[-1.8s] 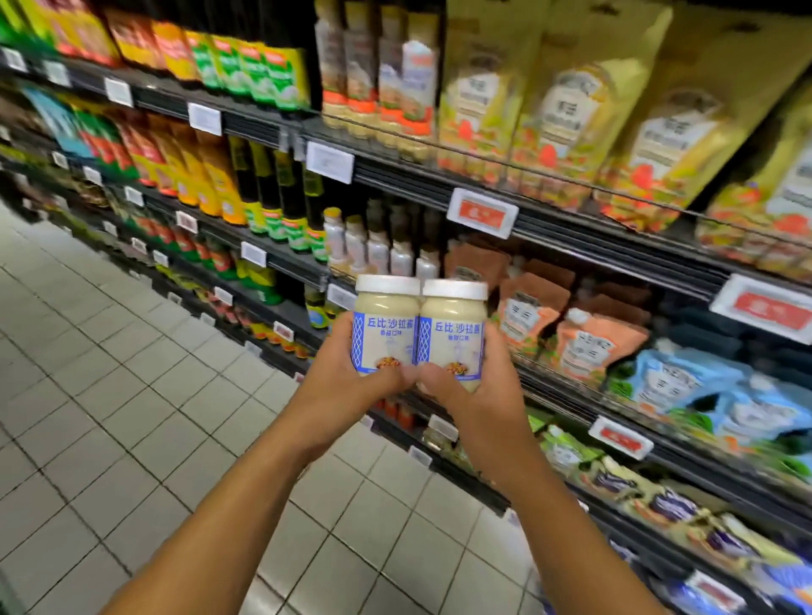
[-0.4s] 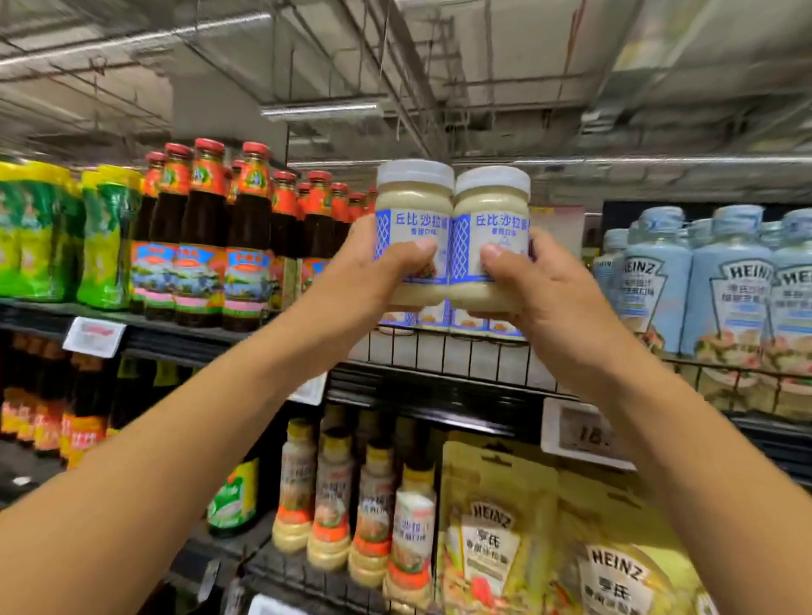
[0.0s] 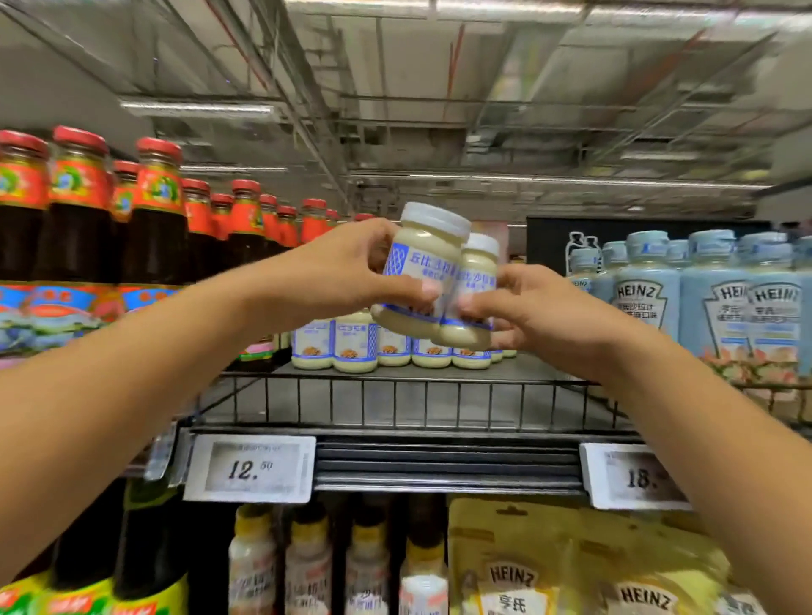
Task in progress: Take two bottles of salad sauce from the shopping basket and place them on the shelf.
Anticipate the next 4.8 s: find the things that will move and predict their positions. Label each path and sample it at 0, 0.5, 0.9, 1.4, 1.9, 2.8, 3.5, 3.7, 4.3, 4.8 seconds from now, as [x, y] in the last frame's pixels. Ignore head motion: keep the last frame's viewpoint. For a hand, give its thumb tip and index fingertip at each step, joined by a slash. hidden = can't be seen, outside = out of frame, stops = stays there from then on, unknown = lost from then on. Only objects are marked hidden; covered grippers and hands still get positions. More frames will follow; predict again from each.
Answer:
white-lidded salad sauce jar with blue label: [420, 270] [408, 341] [404, 348] [402, 345] [402, 338] [392, 343] hidden hidden hidden hidden
white-lidded salad sauce jar with blue label: [471, 292] [465, 345] [463, 351] [454, 346] [445, 339] [438, 339] hidden hidden hidden hidden
left hand: [438, 297]/[426, 264] [419, 366]/[439, 335] [411, 370]/[417, 311] [396, 346]/[404, 301] [398, 338]/[404, 299] [414, 307]/[426, 279] outside unknown
right hand: [456, 310]/[443, 306] [452, 366]/[459, 363] [454, 377]/[459, 339] [458, 349]/[460, 306] [448, 343]/[452, 302] [467, 324]/[479, 309] unknown

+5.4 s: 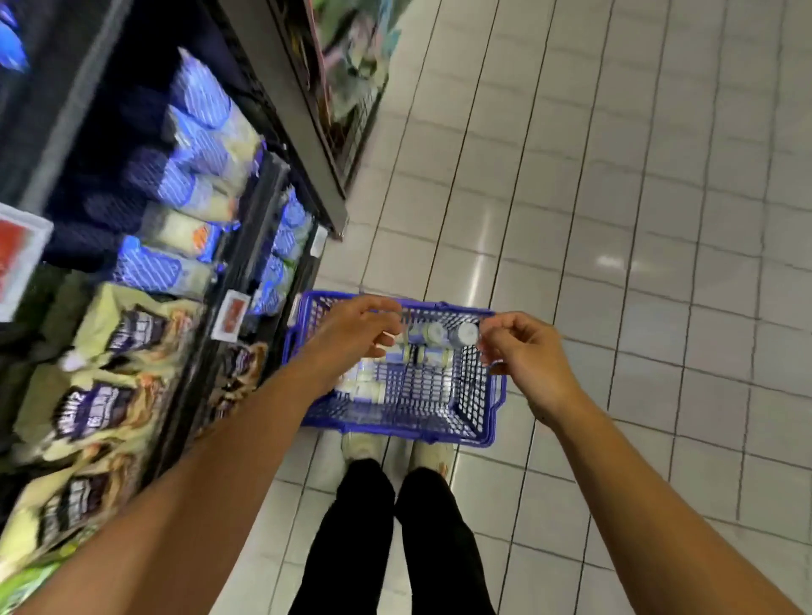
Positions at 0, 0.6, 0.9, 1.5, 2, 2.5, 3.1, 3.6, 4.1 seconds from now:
white-lidded salad sauce jar with blue label: [393, 354] [393, 354] [392, 353] [391, 362] [399, 377] [389, 346] [272, 289] outside hidden
white-lidded salad sauce jar with blue label: [435, 356] [435, 356] [432, 356] [433, 364] [428, 382] [429, 354] [360, 281] outside hidden
left hand: [394, 318]/[401, 311] [387, 365]/[386, 359] [405, 357]/[393, 350] [400, 356]/[397, 364] [404, 379]/[402, 381] [396, 346]/[398, 347] [238, 269]/[287, 273] unknown
right hand: [488, 334]/[478, 335] [436, 376]/[434, 378] [432, 368]/[448, 351] [428, 354]/[433, 363] [420, 368]/[419, 368] [423, 350]/[427, 344] [368, 263]/[353, 261] outside unknown

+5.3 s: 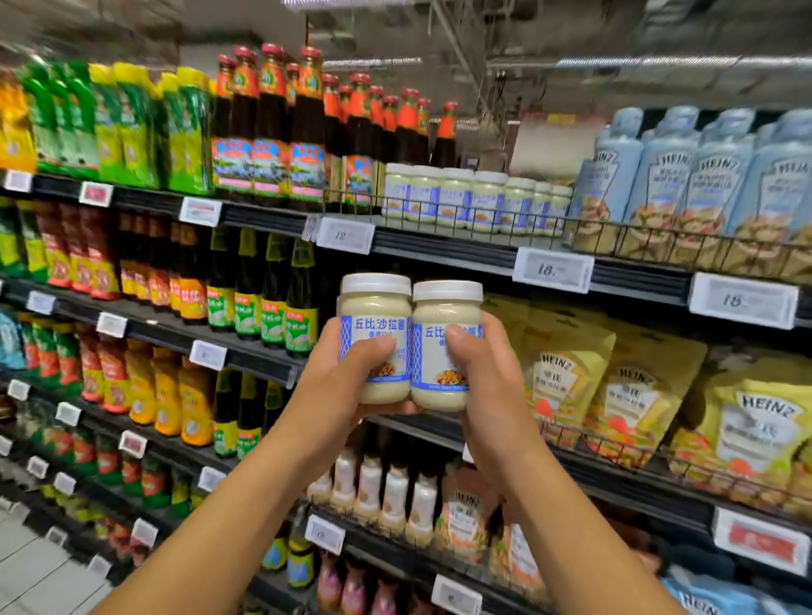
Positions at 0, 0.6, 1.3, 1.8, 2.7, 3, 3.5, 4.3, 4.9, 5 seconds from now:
white-lidded salad sauce jar with blue label: [374, 339] [412, 122] [440, 154] [437, 194] [383, 189] [385, 191] [382, 190] [338, 156] hidden hidden
white-lidded salad sauce jar with blue label: [445, 345] [472, 131] [478, 143] [470, 201] [413, 194] [415, 195] [411, 193] hidden hidden hidden
left hand: [392, 340]/[390, 321] [427, 120]/[418, 120] [463, 161]/[463, 167] [447, 208]/[442, 206] [390, 202]/[387, 165] [390, 204]/[392, 165] [390, 196]/[385, 147] [417, 152]/[417, 143] outside outside
right hand: [447, 333]/[438, 316] [466, 114]/[455, 123] [464, 138]/[476, 146] [460, 200]/[469, 192] [400, 193]/[430, 201] [400, 195]/[433, 208] [399, 192]/[433, 208] [457, 177]/[463, 171] outside outside

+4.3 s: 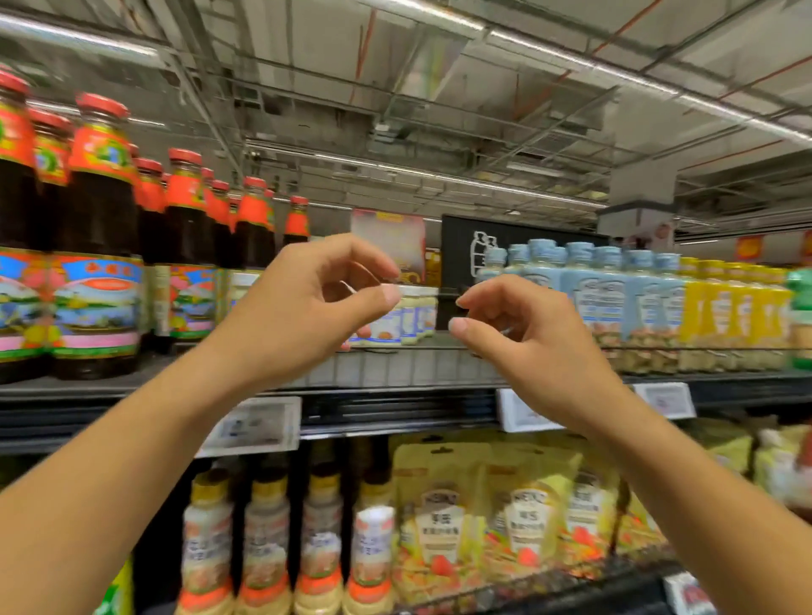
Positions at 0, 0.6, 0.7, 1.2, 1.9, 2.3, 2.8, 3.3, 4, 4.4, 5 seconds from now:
left hand: [402, 294]/[398, 280] outside outside outside outside outside outside outside outside outside outside
right hand: [449, 321]/[457, 314] outside outside outside outside outside outside outside outside outside outside

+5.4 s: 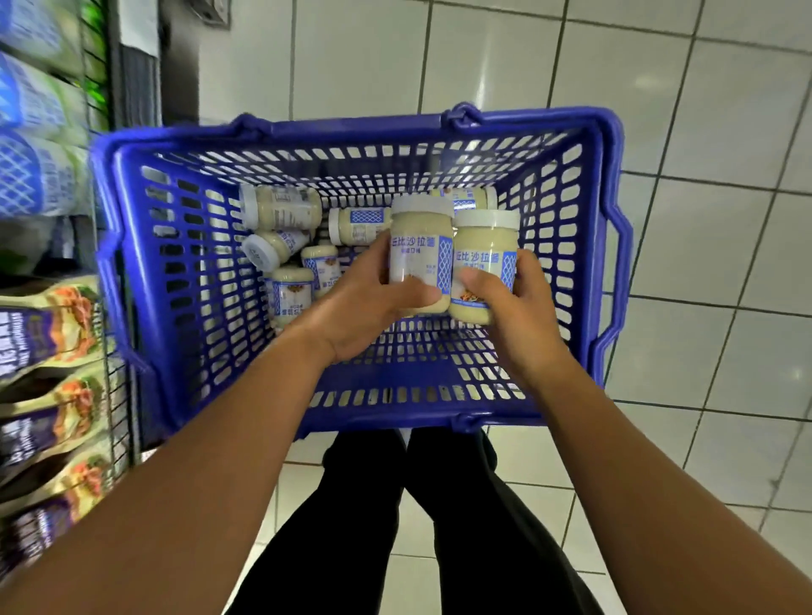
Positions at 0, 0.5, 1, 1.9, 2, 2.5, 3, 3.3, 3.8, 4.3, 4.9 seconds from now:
white-lidded salad sauce jar with blue label: [420, 254] [398, 289] hidden hidden hidden hidden hidden hidden hidden hidden hidden
white-lidded salad sauce jar with blue label: [483, 266] [759, 379] hidden hidden hidden hidden hidden hidden hidden hidden hidden
right hand: [460, 274]/[475, 258] [723, 415]/[562, 283] unknown

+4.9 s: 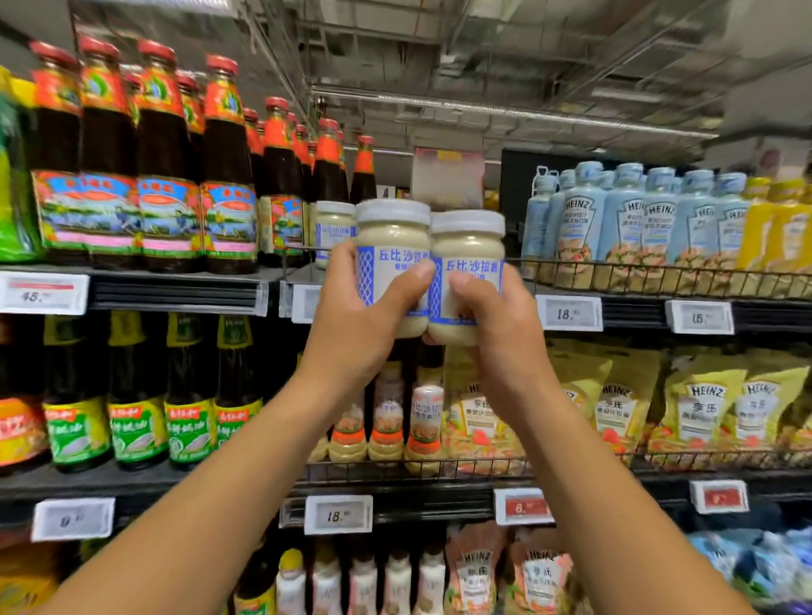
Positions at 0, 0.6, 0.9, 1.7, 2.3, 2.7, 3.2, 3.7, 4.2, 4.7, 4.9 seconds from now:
white-lidded salad sauce jar with blue label: [393, 268] [409, 150] [410, 215] [409, 244] [413, 244] [413, 244] [415, 246] [415, 246] [415, 246] hidden hidden
white-lidded salad sauce jar with blue label: [466, 276] [458, 169] [454, 225] [450, 243] [450, 245] [449, 245] [452, 242] [452, 242] [452, 242] hidden hidden
left hand: [424, 266]/[394, 244] [429, 163]/[414, 144] [427, 228]/[413, 177] [416, 254]/[413, 217] [418, 252]/[415, 206] [422, 252]/[414, 210] [458, 211]/[449, 193] [490, 271]/[491, 258] [752, 471]/[759, 456] outside outside
right hand: [452, 279]/[447, 268] [445, 167]/[444, 182] [443, 230]/[459, 235] [447, 239]/[453, 226] [442, 246]/[457, 226] [441, 244]/[452, 217] [453, 211]/[461, 208] [522, 271]/[522, 272] [799, 469]/[803, 476] outside outside

